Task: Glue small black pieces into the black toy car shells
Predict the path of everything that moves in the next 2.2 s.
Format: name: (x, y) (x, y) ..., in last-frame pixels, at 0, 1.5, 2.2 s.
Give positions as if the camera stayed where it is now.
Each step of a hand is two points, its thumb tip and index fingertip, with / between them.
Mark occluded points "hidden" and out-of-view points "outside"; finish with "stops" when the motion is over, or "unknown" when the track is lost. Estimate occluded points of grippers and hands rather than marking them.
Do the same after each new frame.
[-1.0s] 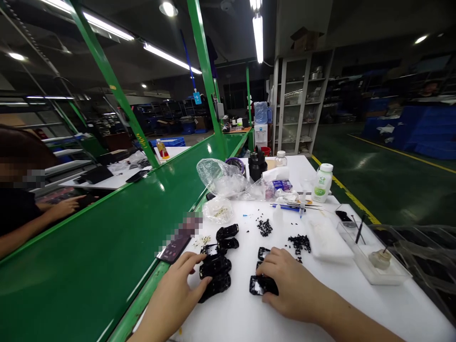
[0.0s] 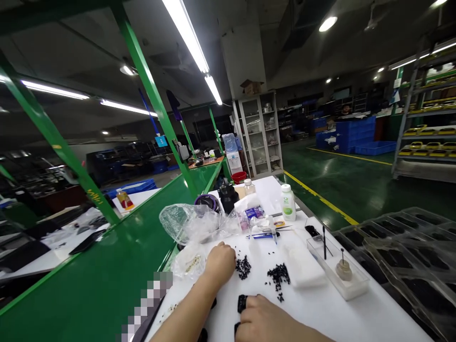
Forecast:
black toy car shell: (240, 331) outside outside
left hand: (238, 261)/(233, 260) (196, 266)/(194, 260) (193, 264)/(191, 261)

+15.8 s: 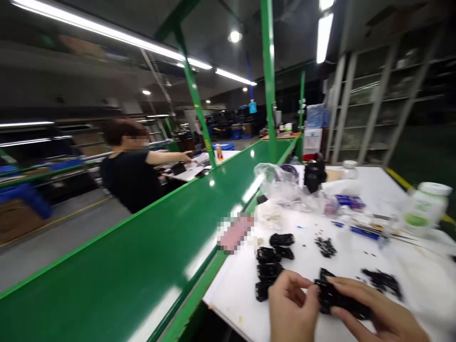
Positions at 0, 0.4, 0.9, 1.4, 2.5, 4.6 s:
black toy car shell: (341, 300) (339, 284) (338, 295) (333, 300) (334, 296) hidden
left hand: (317, 283)/(310, 290) (302, 275)/(303, 262) (305, 285)/(317, 289) (314, 306)/(319, 282) (272, 247)/(269, 238) (271, 257)/(269, 242)
right hand: (334, 308)/(332, 288) (333, 293)/(332, 272) (332, 303)/(332, 291) (330, 315)/(325, 282) (342, 304)/(326, 288) unknown

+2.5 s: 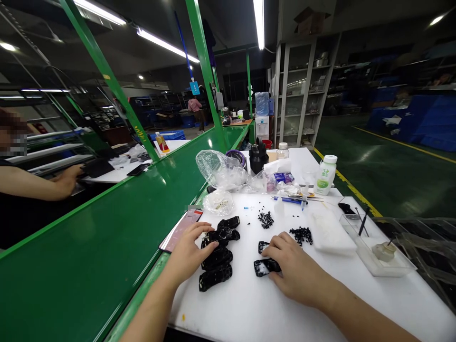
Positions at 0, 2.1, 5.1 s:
black toy car shell: (269, 267) hidden (269, 237)
left hand: (216, 241)/(214, 232) (215, 251)/(214, 236) (228, 233)/(228, 239)

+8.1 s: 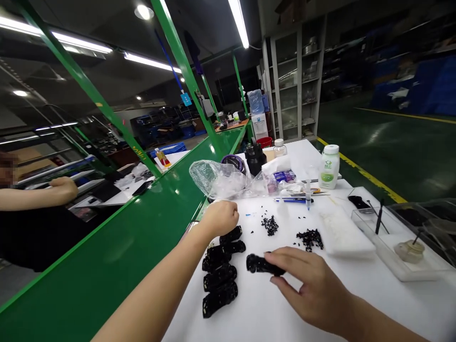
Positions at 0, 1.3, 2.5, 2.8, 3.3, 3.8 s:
black toy car shell: (266, 265) (265, 278) (264, 279) (268, 263) (270, 255) (266, 261)
left hand: (242, 213)/(234, 217) (244, 214)/(249, 217) (225, 215)/(223, 212) (222, 215)/(220, 213) (222, 212)/(220, 213) (214, 250)/(217, 248)
right hand: (281, 275)/(265, 258) (282, 294)/(258, 276) (281, 285)/(259, 274) (279, 274)/(263, 258) (275, 267)/(266, 246) (272, 275)/(263, 252)

